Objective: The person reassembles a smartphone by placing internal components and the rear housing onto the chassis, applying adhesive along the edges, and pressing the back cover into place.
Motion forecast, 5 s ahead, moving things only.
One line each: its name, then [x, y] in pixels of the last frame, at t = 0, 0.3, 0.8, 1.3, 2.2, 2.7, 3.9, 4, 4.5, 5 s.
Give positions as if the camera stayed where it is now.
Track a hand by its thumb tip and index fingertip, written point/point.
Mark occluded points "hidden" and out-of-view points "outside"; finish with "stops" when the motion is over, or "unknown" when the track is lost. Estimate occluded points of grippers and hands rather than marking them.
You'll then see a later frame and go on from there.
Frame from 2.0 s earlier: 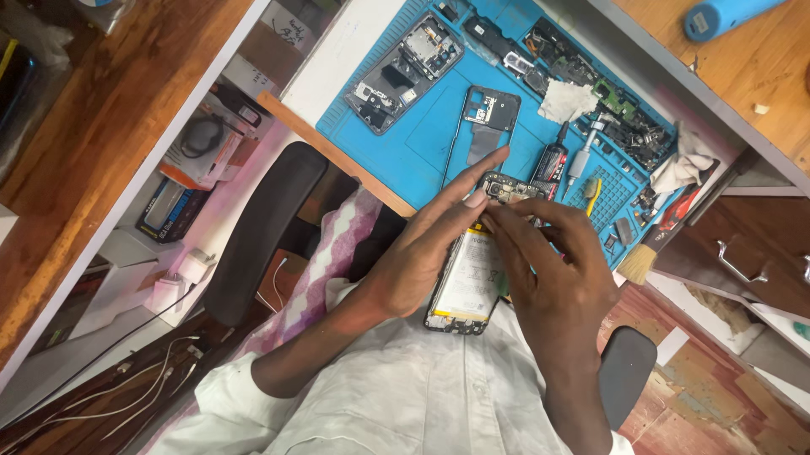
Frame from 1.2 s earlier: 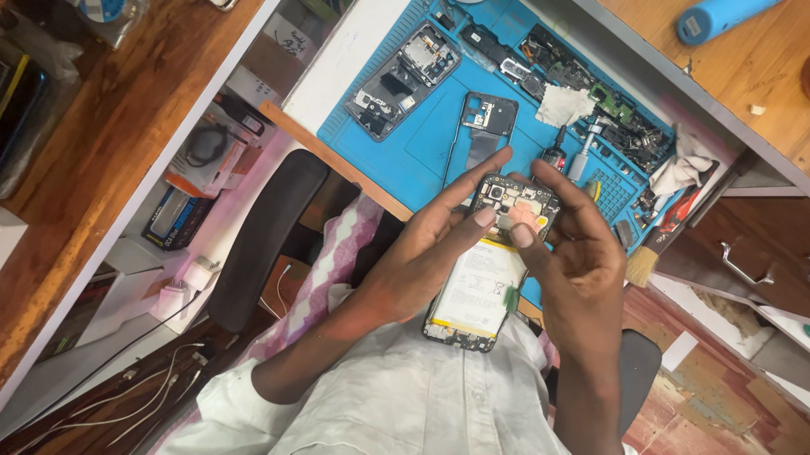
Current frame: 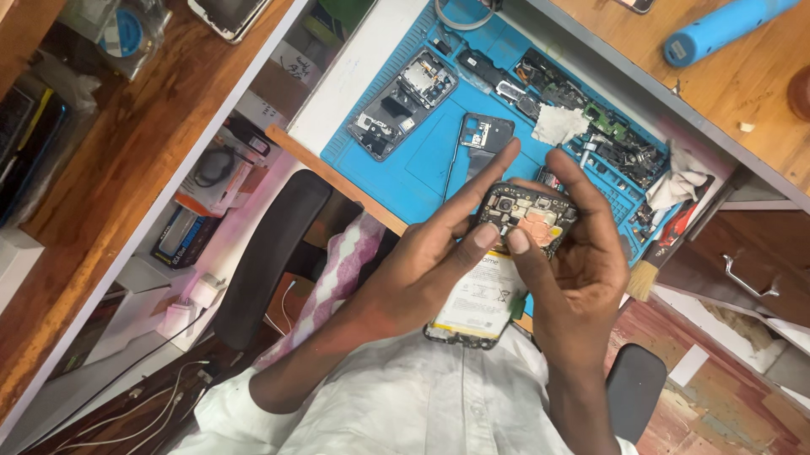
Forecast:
opened smartphone chassis with white battery: [491, 268] [489, 263] [426, 226] [404, 201] [415, 221] [412, 225] [411, 223] [413, 227] [446, 218] [466, 246]
black phone rear housing frame with blue rim: [478, 157] [478, 157] [478, 157] [478, 157] [484, 175] [453, 167] stops
small orange flex cable: hidden hidden hidden hidden hidden hidden hidden outside [446, 236] [449, 262]
left hand: [496, 232]/[506, 148] [482, 219]/[505, 152] [436, 184]/[432, 128] [383, 152]/[393, 127] [385, 157]/[422, 145] [381, 162]/[417, 151] [378, 158]/[412, 142] [383, 159]/[419, 144] [396, 139]/[466, 123] [421, 167]/[497, 161]
right hand: [511, 233]/[562, 160] [500, 225]/[545, 155] [529, 214]/[559, 178] [496, 202]/[520, 168] [516, 202]/[533, 167] [522, 148]/[540, 125] outside outside [492, 267]/[476, 243] [467, 273]/[462, 249]

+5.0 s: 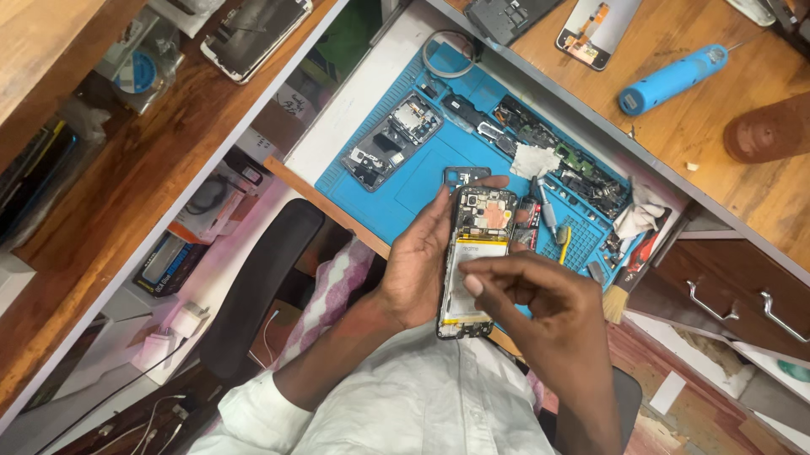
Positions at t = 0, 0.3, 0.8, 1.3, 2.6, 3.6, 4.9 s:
opened smartphone chassis with white battery: [475, 259] [480, 278] [478, 279] [479, 278] [472, 279] [468, 279] [411, 247]
black phone rear housing frame with blue rim: [466, 178] [466, 178] [466, 178] [466, 178] [466, 178] [466, 178] [472, 214]
small orange flex cable: [459, 273] [469, 264] [463, 270] [464, 269] [466, 275] [459, 271] [399, 239]
left hand: [435, 188]/[502, 184] [450, 199]/[511, 196] [445, 195]/[511, 192] [449, 198]/[512, 195] [453, 206]/[502, 198] [443, 250]/[480, 181] [379, 206]/[399, 160]
right hand: [475, 283]/[471, 261] [480, 258]/[485, 245] [481, 263]/[486, 249] [482, 265]/[488, 247] [489, 272]/[481, 244] [474, 279]/[485, 246] [455, 256]/[495, 199]

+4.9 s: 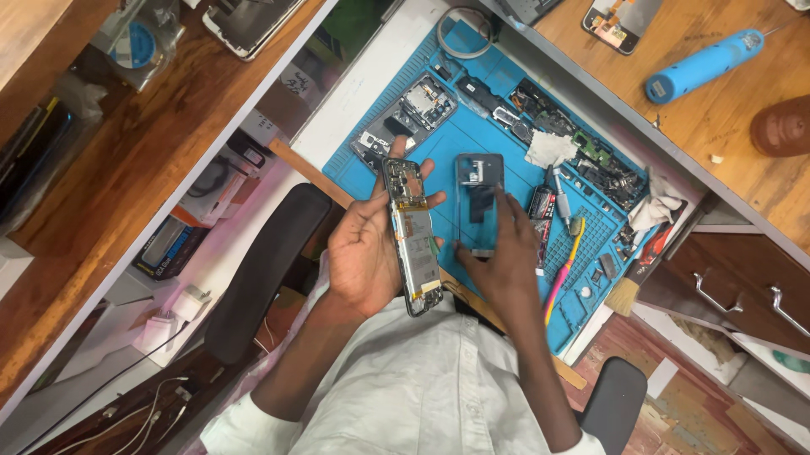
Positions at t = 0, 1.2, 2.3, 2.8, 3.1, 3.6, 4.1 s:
opened smartphone chassis with white battery: [413, 238] [431, 242] [450, 224] [441, 222] [433, 227] [435, 224] [438, 230]
black phone rear housing frame with blue rim: [478, 205] [485, 202] [556, 164] [552, 166] [545, 180] [543, 184] [491, 197]
small orange flex cable: [400, 229] [419, 232] [439, 216] [430, 213] [422, 219] [426, 215] [431, 219]
left hand: [379, 195]/[401, 145] [396, 182]/[438, 151] [436, 161]/[476, 142] [419, 156]/[463, 137] [415, 158]/[463, 139] [406, 147]/[467, 137] [417, 150]/[479, 138]
right hand: [457, 245]/[501, 187] [514, 315]/[512, 206] [563, 190]/[563, 182] [560, 182]/[565, 172] [557, 190]/[560, 175] [570, 204]/[561, 196] [512, 208]/[500, 213]

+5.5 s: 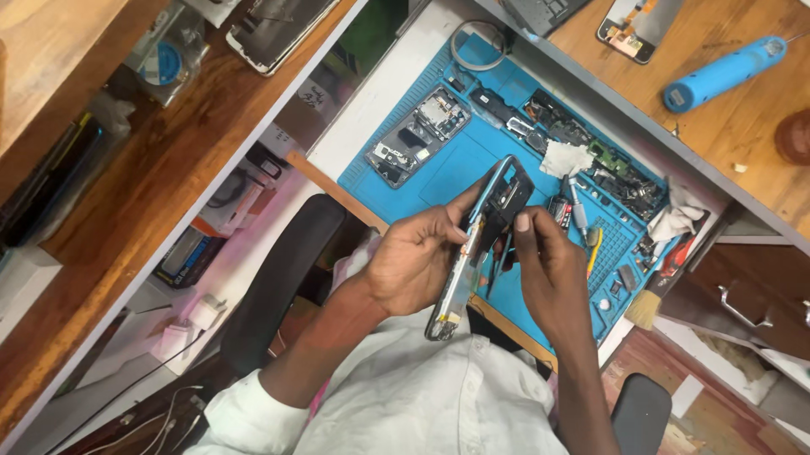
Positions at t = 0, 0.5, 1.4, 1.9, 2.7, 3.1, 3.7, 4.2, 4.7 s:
opened smartphone chassis with white battery: [466, 259] [463, 267] [469, 275] [470, 282] [466, 289] [467, 286] [467, 295] [478, 301] [478, 297]
black phone rear housing frame with blue rim: [500, 212] [497, 221] [512, 235] [506, 234] [502, 239] [503, 237] [512, 239] [524, 243] [526, 248]
small orange flex cable: [466, 252] [464, 260] [468, 269] [471, 279] [466, 288] [464, 286] [468, 298] [485, 297] [479, 293]
left hand: [457, 229]/[503, 179] [458, 241]/[503, 182] [461, 250]/[509, 190] [461, 257]/[512, 202] [458, 262]/[514, 205] [464, 263]/[515, 203] [468, 278]/[520, 205] [485, 281]/[535, 204] [471, 270]/[541, 218]
right hand: [521, 221]/[505, 237] [509, 232]/[534, 201] [511, 252]/[537, 189] [507, 248]/[540, 185] [500, 253]/[536, 190] [503, 255]/[537, 189] [514, 254]/[547, 184] [525, 257]/[561, 189] [523, 266]/[562, 194]

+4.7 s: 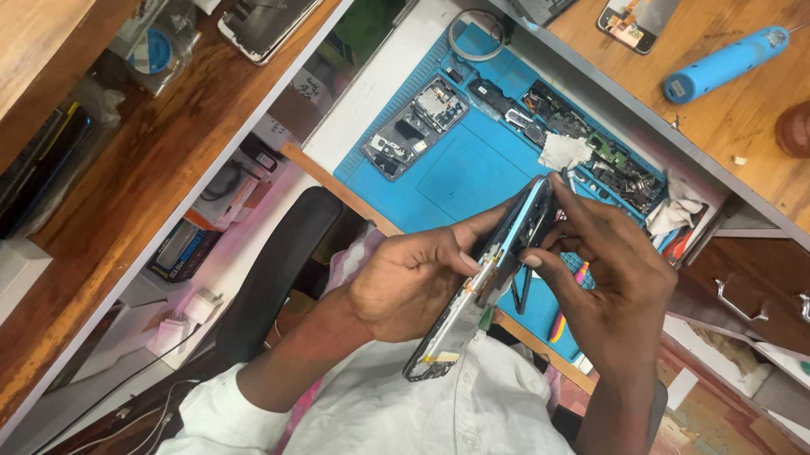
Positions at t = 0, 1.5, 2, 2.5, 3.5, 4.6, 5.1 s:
opened smartphone chassis with white battery: [472, 287] [471, 297] [489, 261] [518, 231] [517, 243] [495, 250] [493, 227]
black phone rear housing frame with blue rim: [521, 238] [510, 256] [529, 231] [549, 213] [537, 231] [513, 224] [505, 214]
small orange flex cable: [473, 283] [480, 270] [503, 243] [521, 213] [493, 252] [476, 242] [472, 226]
left hand: [465, 259]/[536, 206] [501, 230]/[529, 194] [496, 197]/[528, 184] [500, 215]/[495, 194] [528, 208]/[530, 181] [496, 168]/[491, 200] [480, 196]/[475, 182]
right hand: [518, 256]/[558, 181] [514, 269]/[538, 211] [577, 212]/[548, 191] [610, 209]/[598, 180] [577, 223]/[575, 194] [549, 239]/[533, 242] [533, 226]/[519, 222]

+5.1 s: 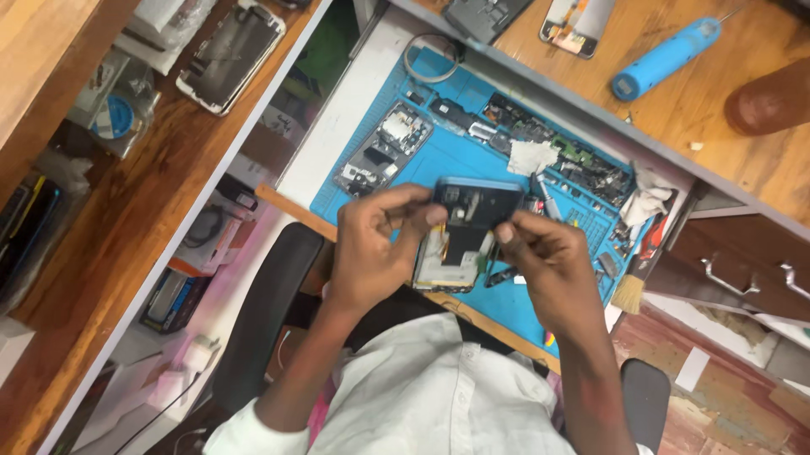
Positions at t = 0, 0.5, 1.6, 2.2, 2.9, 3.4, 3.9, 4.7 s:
opened smartphone chassis with white battery: [463, 238] [436, 198] [418, 202] [428, 200] [433, 199] [455, 234] [498, 234] [475, 225]
black phone rear housing frame with blue rim: [473, 224] [438, 179] [419, 186] [430, 193] [434, 192] [457, 224] [499, 227] [477, 217]
small orange flex cable: [443, 239] [421, 205] [401, 205] [412, 199] [420, 199] [437, 235] [441, 234] [446, 233]
left hand: [443, 212]/[438, 197] [407, 175]/[409, 163] [375, 170]/[385, 163] [383, 160]/[396, 153] [390, 160]/[402, 153] [424, 203]/[432, 186] [445, 228]/[465, 206] [435, 197]/[437, 194]
right hand: [503, 231]/[491, 228] [482, 203]/[498, 182] [560, 217]/[575, 205] [466, 289]/[475, 283] [456, 295]/[471, 269] [573, 179]/[526, 157] [538, 222]/[511, 208] [514, 230]/[494, 202]

